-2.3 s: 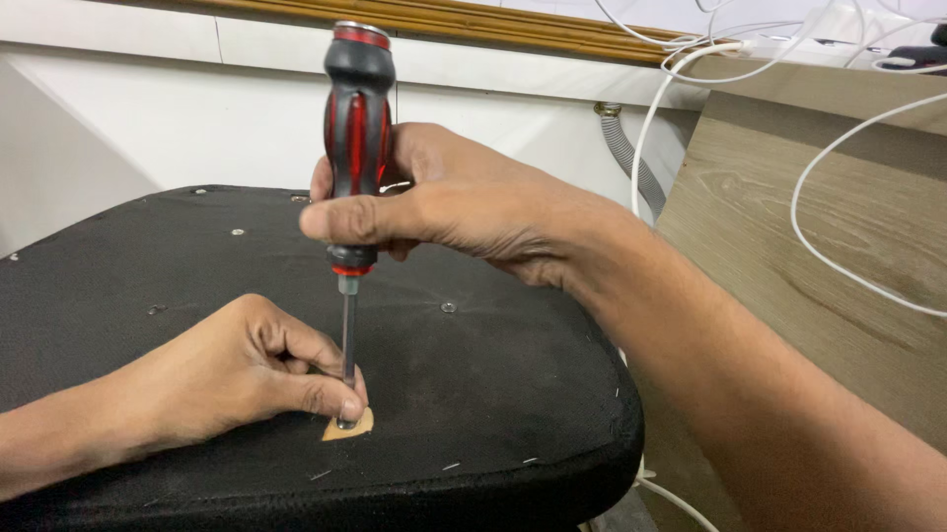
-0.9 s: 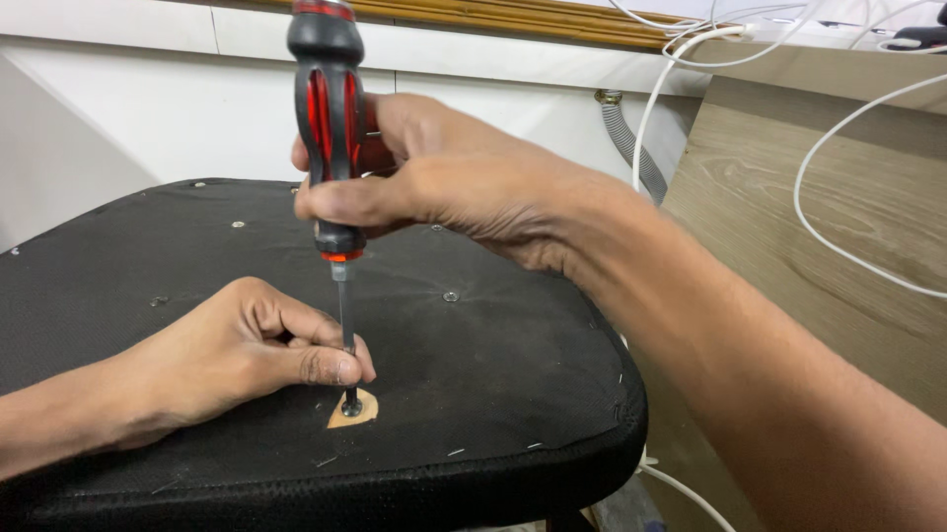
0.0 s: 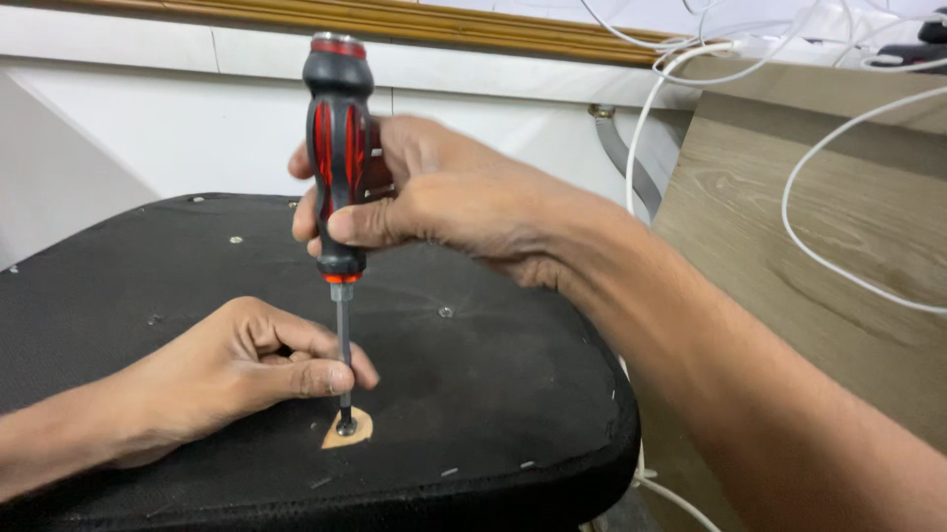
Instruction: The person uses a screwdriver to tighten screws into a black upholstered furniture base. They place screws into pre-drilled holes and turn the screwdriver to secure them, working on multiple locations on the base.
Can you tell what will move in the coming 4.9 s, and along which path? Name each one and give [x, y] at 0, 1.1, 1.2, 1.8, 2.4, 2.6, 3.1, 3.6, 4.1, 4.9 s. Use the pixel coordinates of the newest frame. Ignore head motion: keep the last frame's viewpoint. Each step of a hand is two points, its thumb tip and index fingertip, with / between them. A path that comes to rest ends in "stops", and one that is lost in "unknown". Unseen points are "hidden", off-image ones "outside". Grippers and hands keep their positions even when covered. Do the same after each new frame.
left hand: [349, 378]/[361, 385] [350, 388]/[356, 403] [348, 393]/[348, 402] [354, 411]/[348, 413] [348, 382]/[352, 389] [339, 382]/[342, 380] [344, 372]/[356, 381] [346, 374]/[354, 382] [347, 371]/[352, 381] [350, 378]/[349, 393]
right hand: [292, 237]/[294, 174] [320, 228]/[310, 188] [324, 226]/[326, 193] [298, 241]/[309, 158] [304, 206]/[324, 187] [307, 200]/[321, 157] [304, 183]/[329, 140] [309, 174]/[326, 168] [303, 167]/[319, 158] [276, 181]/[308, 159]

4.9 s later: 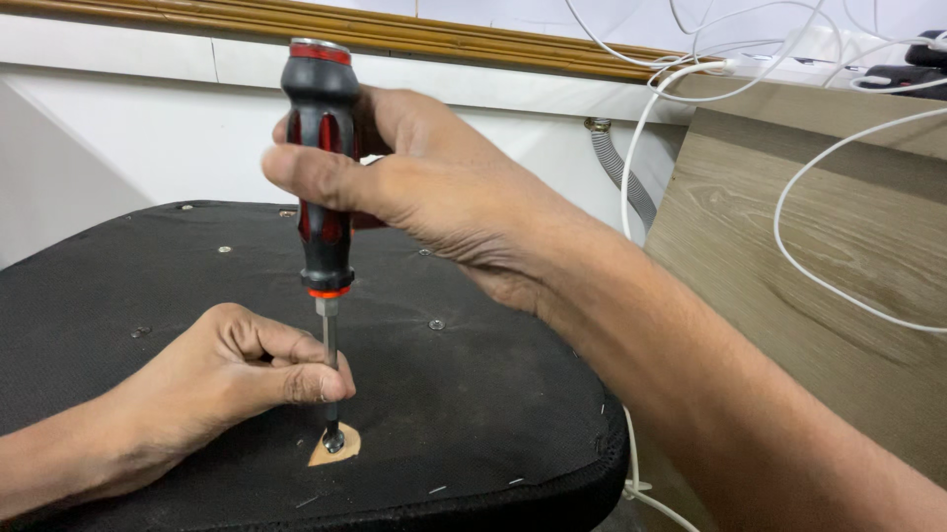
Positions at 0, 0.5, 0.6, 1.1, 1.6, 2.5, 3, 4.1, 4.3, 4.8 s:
left hand: [340, 384]/[339, 399] [340, 378]/[340, 388] [332, 383]/[328, 390] [335, 362]/[344, 378] [325, 348]/[339, 367] [329, 371]/[344, 389] [333, 371]/[337, 398] [342, 371]/[347, 388] [337, 357]/[354, 374] [333, 356]/[340, 371]
right hand: [263, 185]/[298, 162] [270, 193]/[294, 134] [276, 182]/[295, 109] [308, 163]/[298, 142] [326, 162]/[287, 145] [330, 197]/[293, 140] [300, 195]/[309, 157] [291, 226]/[309, 169] [291, 227]/[298, 164] [301, 202]/[309, 184]

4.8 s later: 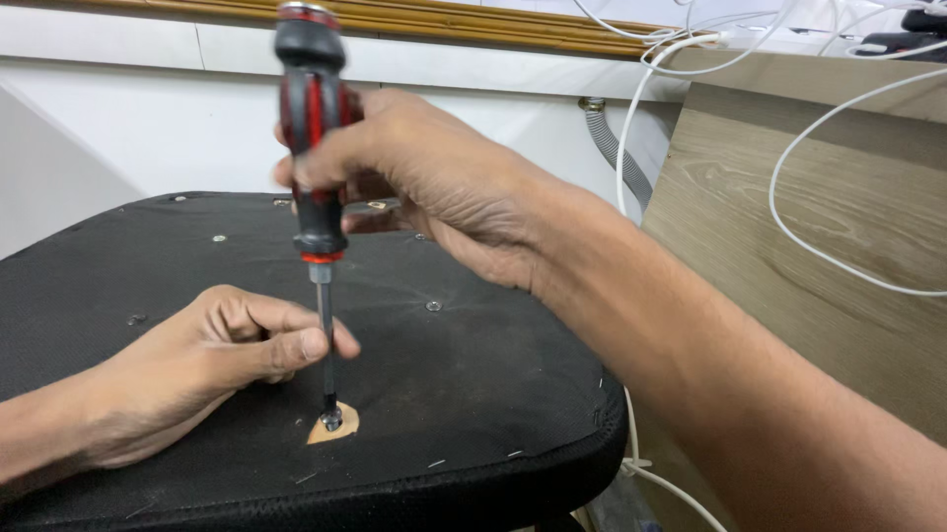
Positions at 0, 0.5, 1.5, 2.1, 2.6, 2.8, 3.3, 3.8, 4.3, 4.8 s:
red and black screwdriver: [318, 211] [327, 209] [331, 210] [323, 204] [315, 192] [310, 190] [312, 203] [322, 207] [328, 207] [350, 219]
metal screw: [331, 420] [335, 417] [349, 426] [346, 421] [344, 408] [346, 407] [346, 413] [341, 417] [341, 413] [346, 408]
left hand: [325, 338]/[333, 354] [330, 345]/[338, 361] [345, 353]/[349, 360] [341, 339]/[356, 352] [338, 345]/[349, 357] [342, 346]/[341, 354] [336, 339]/[342, 364] [337, 348]/[362, 351] [342, 352]/[355, 358] [361, 353]/[360, 354]
right hand: [279, 173]/[290, 160] [271, 184]/[291, 166] [288, 202]/[311, 146] [276, 174]/[299, 135] [274, 182]/[303, 156] [255, 168]/[279, 109] [263, 183]/[284, 164] [300, 178]/[298, 183] [284, 171]/[302, 154] [311, 170]/[328, 151]

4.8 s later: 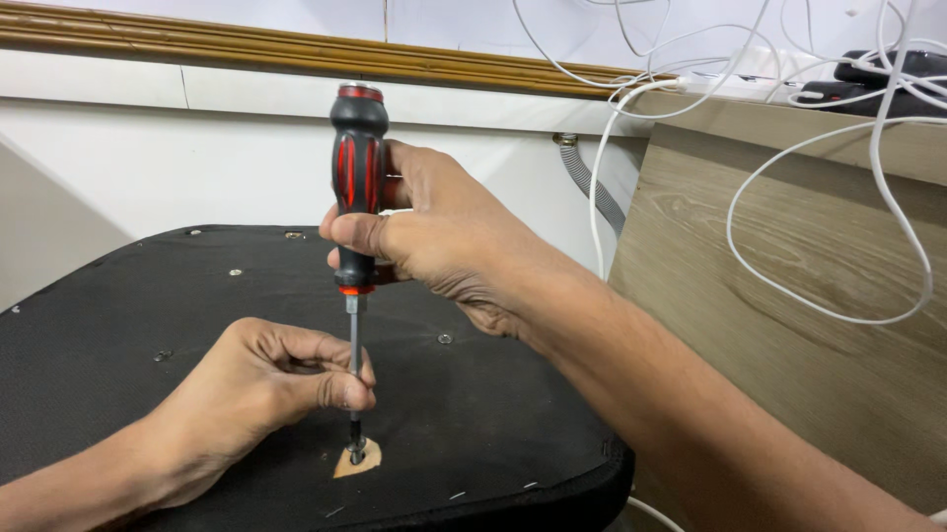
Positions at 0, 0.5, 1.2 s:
red and black screwdriver: [357, 266] [350, 270] [305, 202]
left hand: [364, 393]/[362, 393] [369, 406]/[367, 402] [295, 274]/[306, 310]
right hand: [326, 226]/[339, 205] [319, 244]/[339, 200] [330, 397]/[369, 371]

